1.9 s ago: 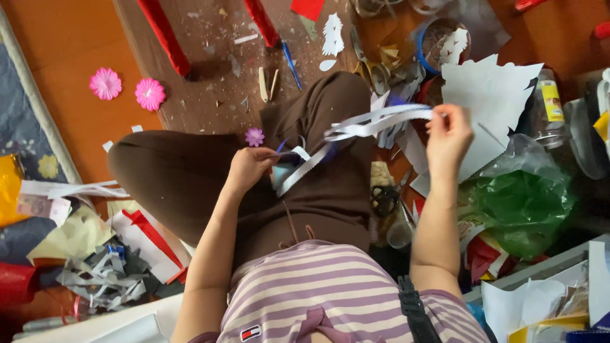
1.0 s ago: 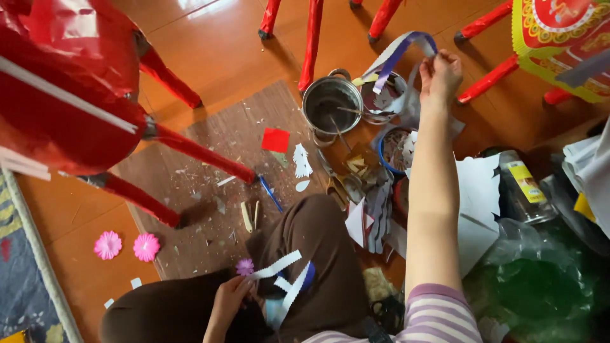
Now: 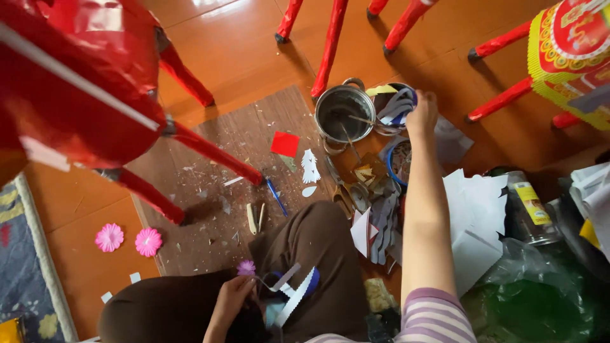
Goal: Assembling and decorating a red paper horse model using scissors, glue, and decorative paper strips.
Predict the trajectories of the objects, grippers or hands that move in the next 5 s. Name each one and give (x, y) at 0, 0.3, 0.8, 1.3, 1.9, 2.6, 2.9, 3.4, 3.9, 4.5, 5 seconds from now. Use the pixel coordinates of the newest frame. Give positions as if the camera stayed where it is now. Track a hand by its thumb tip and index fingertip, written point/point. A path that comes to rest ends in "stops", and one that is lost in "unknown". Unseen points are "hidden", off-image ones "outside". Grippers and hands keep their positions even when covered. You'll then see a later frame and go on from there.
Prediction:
blue serrated paper strip with white back: (283, 278) (251, 268) outside (110, 311) outside (30, 150) (92, 134) (95, 143) (99, 145) (78, 147) (85, 148)
left hand: (255, 281)/(259, 283) (254, 294)/(253, 307) outside outside outside outside outside outside (5, 84)/outside (27, 116)/(18, 88) outside
right hand: (417, 108)/(414, 92) (299, 238)/(287, 213) (218, 339)/(203, 342) (281, 202)/(286, 203) (268, 11)/(282, 18) (269, 20)/(280, 22) outside (82, 24)/(92, 29) (92, 32)/(93, 18) (84, 67)/(70, 33) (89, 39)/(80, 31)

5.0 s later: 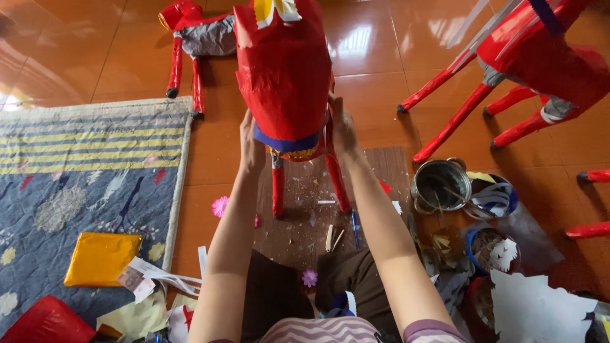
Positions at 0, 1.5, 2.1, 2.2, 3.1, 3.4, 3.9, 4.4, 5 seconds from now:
blue serrated paper strip with white back: (291, 145) (285, 143) (287, 139) (285, 137) (293, 128) (296, 129) (308, 129) (306, 129) (298, 130)
left hand: (255, 109)/(258, 93) (259, 116)/(259, 112) (240, 130)/(241, 123) (240, 142)/(241, 139) (260, 165)/(262, 162) (236, 120)/(237, 111) (257, 97)/(260, 85) (262, 106)/(263, 85) (253, 96)/(262, 83)
right hand: (339, 94)/(322, 84) (320, 86)/(322, 87) (354, 122)/(349, 113) (334, 154)/(330, 149) (276, 196)/(265, 177) (330, 145)/(324, 135) (343, 100)/(339, 91) (334, 102)/(323, 93) (320, 101)/(313, 88)

